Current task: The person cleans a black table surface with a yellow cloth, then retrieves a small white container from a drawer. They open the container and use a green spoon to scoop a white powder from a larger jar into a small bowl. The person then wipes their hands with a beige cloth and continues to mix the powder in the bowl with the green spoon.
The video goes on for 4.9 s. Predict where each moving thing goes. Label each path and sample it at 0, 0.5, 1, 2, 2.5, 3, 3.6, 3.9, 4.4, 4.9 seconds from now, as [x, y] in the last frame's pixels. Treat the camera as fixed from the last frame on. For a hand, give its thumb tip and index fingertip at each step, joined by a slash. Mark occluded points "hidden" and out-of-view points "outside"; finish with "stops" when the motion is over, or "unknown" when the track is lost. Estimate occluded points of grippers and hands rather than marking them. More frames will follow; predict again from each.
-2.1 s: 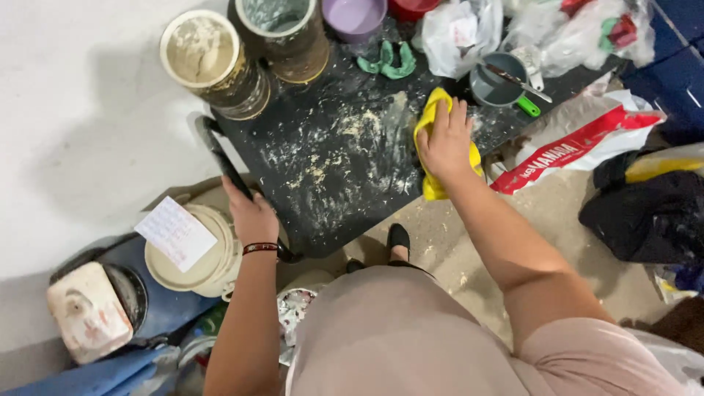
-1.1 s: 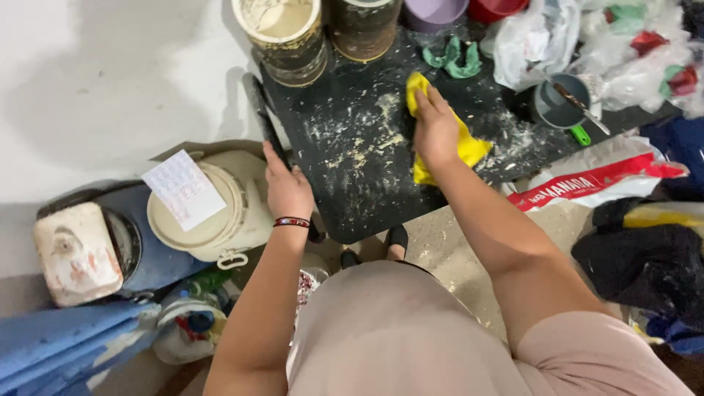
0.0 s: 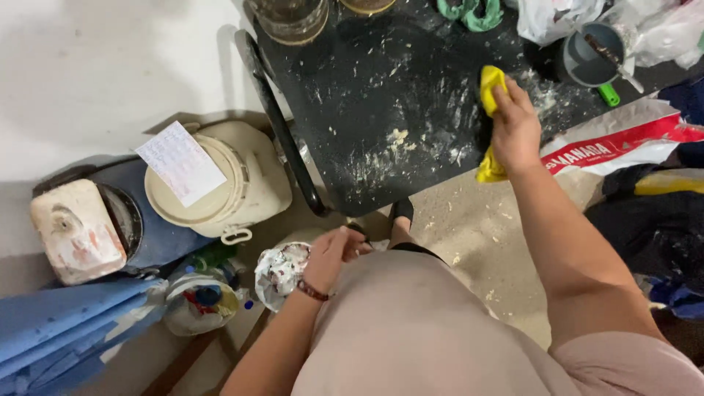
yellow cloth: [494, 121] [379, 192] [397, 170] [412, 181] [410, 181] [391, 181] [310, 279] [241, 316] [272, 289] [281, 283]
left hand: [346, 225]/[362, 234] [354, 203]/[389, 199] [378, 228]/[379, 222] [440, 46]/[436, 48] [444, 29]/[451, 23] [358, 215]/[381, 217] [287, 272]/[302, 262] [247, 328]/[256, 306] [257, 325]/[260, 313] [247, 326]/[241, 317]
right hand: [494, 107]/[493, 83] [374, 185]/[347, 181] [397, 152]/[377, 142] [403, 151]/[386, 140] [401, 157]/[385, 141] [387, 160]/[363, 151] [295, 268]/[271, 281] [228, 311]/[201, 316] [253, 292]/[249, 282] [257, 291]/[257, 284]

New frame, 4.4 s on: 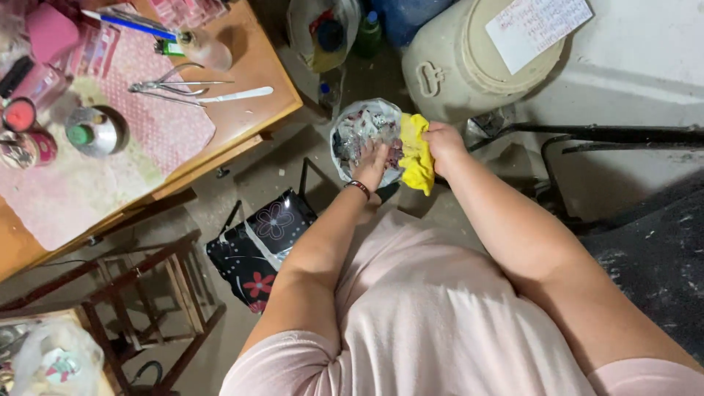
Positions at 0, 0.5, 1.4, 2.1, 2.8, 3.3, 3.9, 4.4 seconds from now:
yellow cloth: [415, 153] [412, 159] [432, 151] [516, 367] [561, 377] hidden hidden hidden
left hand: [389, 146]/[381, 139] [401, 142]/[391, 124] [375, 149]/[372, 145] [441, 139]/[414, 130] [654, 220]/[631, 193] outside outside outside
right hand: [415, 134]/[418, 125] [405, 132]/[405, 128] [426, 139]/[431, 121] [499, 331]/[504, 323] [558, 352]/[556, 341] outside outside outside

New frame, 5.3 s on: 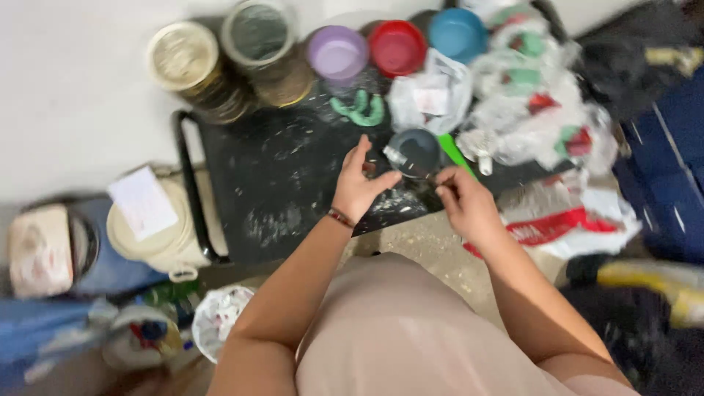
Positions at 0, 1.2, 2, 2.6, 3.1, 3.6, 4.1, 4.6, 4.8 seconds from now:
metal knife: [416, 168] outside hidden hidden hidden hidden hidden hidden hidden
left hand: [397, 175]/[366, 142] outside outside outside outside unknown
right hand: [438, 190]/[439, 180] outside outside outside outside outside outside outside outside

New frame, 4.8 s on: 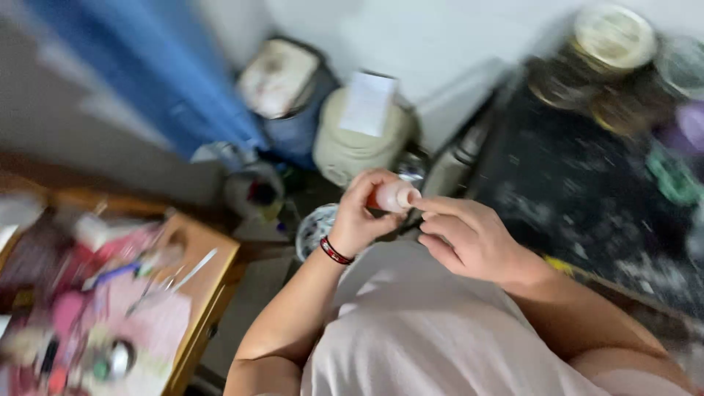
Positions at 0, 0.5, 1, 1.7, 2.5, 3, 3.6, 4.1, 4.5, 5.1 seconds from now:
small white bottle with red liquid: [393, 197] [566, 201] [556, 183] [505, 171] [508, 172] [545, 161] [554, 179] [549, 179] [541, 178] [542, 176]
left hand: [404, 218]/[392, 182] [555, 208]/[579, 187] [562, 200]/[554, 170] [511, 192]/[507, 158] [513, 190]/[510, 159] [537, 172]/[555, 145] [542, 189]/[565, 164] [554, 199]/[553, 167] [547, 197]/[543, 168] [548, 196]/[542, 165]
right hand: [418, 233]/[420, 228] [570, 238]/[575, 231] [616, 188]/[621, 200] [514, 149]/[536, 144] [518, 145]/[532, 144] [548, 192]/[561, 190] [564, 203]/[582, 209] [588, 157]/[600, 161] [561, 156]/[578, 156] [593, 177]/[602, 179]

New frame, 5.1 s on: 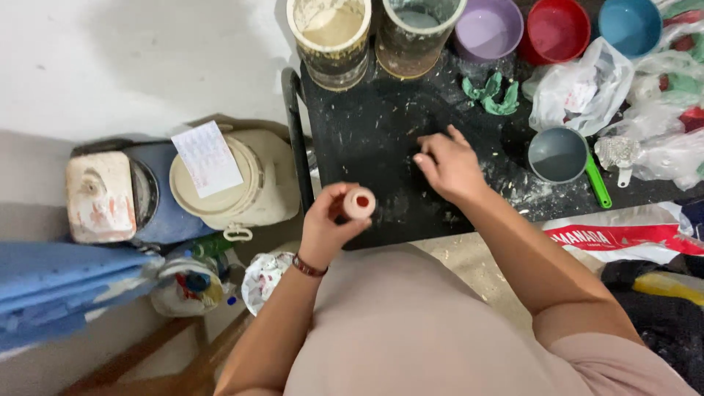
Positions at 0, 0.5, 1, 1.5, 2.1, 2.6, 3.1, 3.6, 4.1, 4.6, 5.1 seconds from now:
small white bottle with red liquid: [357, 204] [392, 203] [352, 218] [313, 252] [315, 270] [362, 250] [396, 241] [384, 248] [369, 265] [357, 260] [246, 379]
left hand: [373, 222]/[353, 190] [393, 213]/[389, 191] [356, 229]/[348, 204] [327, 275]/[312, 239] [326, 293]/[314, 256] [366, 265]/[362, 235] [393, 252]/[398, 230] [392, 273]/[385, 231] [376, 287]/[372, 245] [366, 285]/[353, 245] [271, 375]/[233, 377]
right hand: [412, 161]/[423, 154] [409, 251]/[422, 242] [377, 276]/[401, 270] [356, 252]/[369, 242] [343, 242]/[360, 223] [370, 299]/[381, 290] [399, 298]/[419, 296] [409, 235]/[430, 226] [409, 237]/[430, 225] [436, 213]/[445, 206] [269, 308]/[240, 316]

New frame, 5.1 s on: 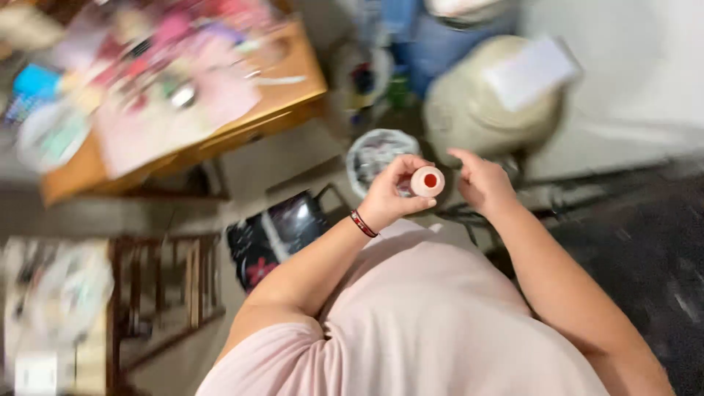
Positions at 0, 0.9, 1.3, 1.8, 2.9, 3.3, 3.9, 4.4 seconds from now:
small white bottle with red liquid: [427, 181] [203, 34] hidden hidden hidden hidden hidden hidden
left hand: [437, 206]/[426, 168] [220, 36]/[193, 21] [202, 19]/[190, 9] [443, 84]/[451, 74] outside outside outside outside
right hand: [466, 183]/[456, 157] [383, 133]/[386, 97] [449, 166]/[458, 137] outside outside outside outside outside

